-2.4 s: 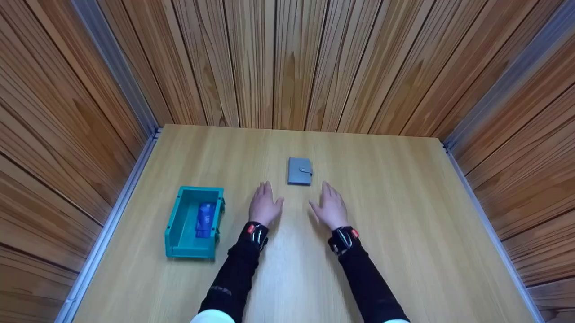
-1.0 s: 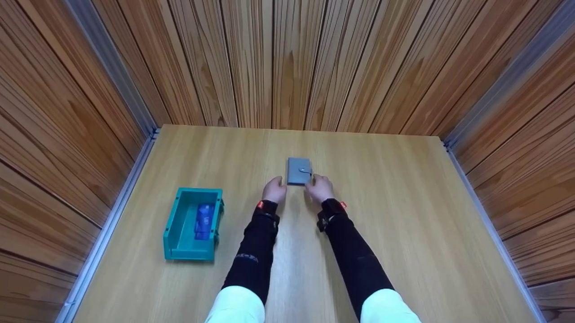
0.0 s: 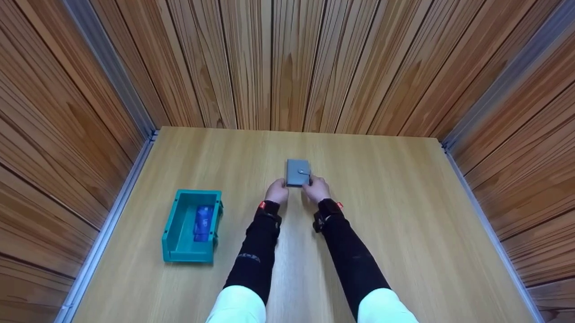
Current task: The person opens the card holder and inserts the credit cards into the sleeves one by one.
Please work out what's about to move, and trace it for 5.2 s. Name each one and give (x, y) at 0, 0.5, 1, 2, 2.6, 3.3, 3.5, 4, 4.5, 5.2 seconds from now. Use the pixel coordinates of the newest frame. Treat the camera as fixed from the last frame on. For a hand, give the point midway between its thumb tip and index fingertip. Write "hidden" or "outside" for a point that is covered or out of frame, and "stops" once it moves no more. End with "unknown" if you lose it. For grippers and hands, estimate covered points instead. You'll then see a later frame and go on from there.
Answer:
gray card holder: (298, 173) (298, 175) (297, 180) (297, 185) (298, 192) (299, 206) (300, 208) (302, 213) (304, 216) (304, 216)
left hand: (290, 190) (292, 184) (292, 189) (290, 197) (290, 203) (290, 218) (292, 220) (293, 224) stops
right hand: (311, 183) (312, 182) (312, 185) (314, 192) (315, 199) (316, 213) (317, 215) (318, 219) stops

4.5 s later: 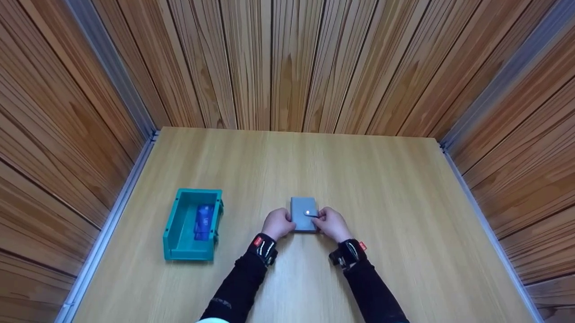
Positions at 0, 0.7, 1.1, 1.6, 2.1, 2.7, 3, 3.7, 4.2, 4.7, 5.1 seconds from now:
right hand: (320, 220) (320, 221) (321, 220) (315, 216) (312, 216) (313, 215) (315, 214) (315, 212) (317, 212) (324, 208) (330, 211)

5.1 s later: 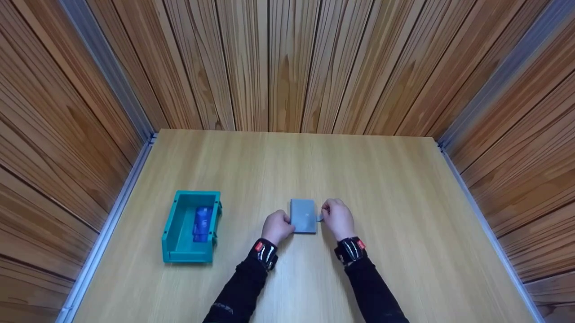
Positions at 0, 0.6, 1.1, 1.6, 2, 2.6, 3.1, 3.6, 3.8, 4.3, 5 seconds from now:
left hand: (294, 227) (295, 227) (294, 227) (295, 227) (295, 227) (295, 225) (302, 218) (312, 224) (315, 226) stops

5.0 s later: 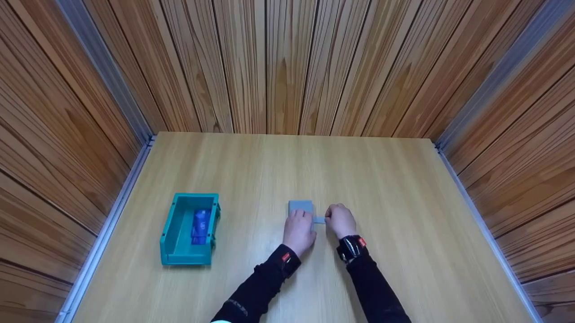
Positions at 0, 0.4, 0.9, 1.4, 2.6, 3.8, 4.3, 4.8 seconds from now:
gray card holder: (301, 217) (301, 217) (300, 216) (301, 216) (300, 218) (293, 217) stops
left hand: (316, 227) (316, 227) (313, 225) (309, 224) (295, 223) (273, 228) (269, 231) (268, 232)

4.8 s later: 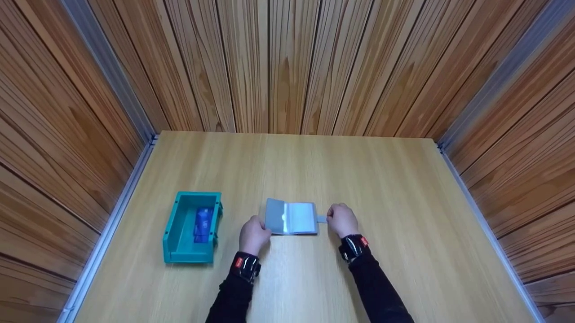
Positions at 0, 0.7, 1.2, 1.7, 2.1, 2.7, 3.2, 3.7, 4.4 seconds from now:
left hand: (270, 231) (269, 232) (268, 232) (268, 232) (268, 232) (268, 231) (269, 232) (268, 228) (265, 216)
right hand: (334, 219) (335, 219) (335, 219) (329, 212) (319, 216) (315, 219) stops

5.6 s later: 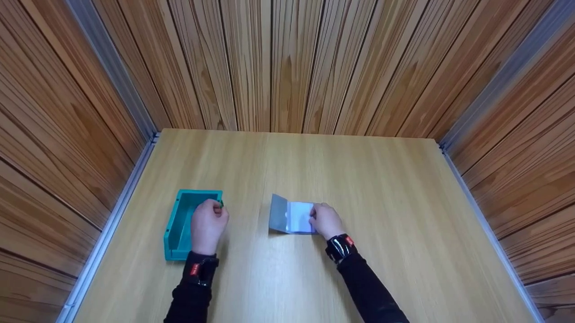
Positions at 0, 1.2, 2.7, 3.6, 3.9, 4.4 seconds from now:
left hand: (227, 208) (207, 213) (209, 222) stops

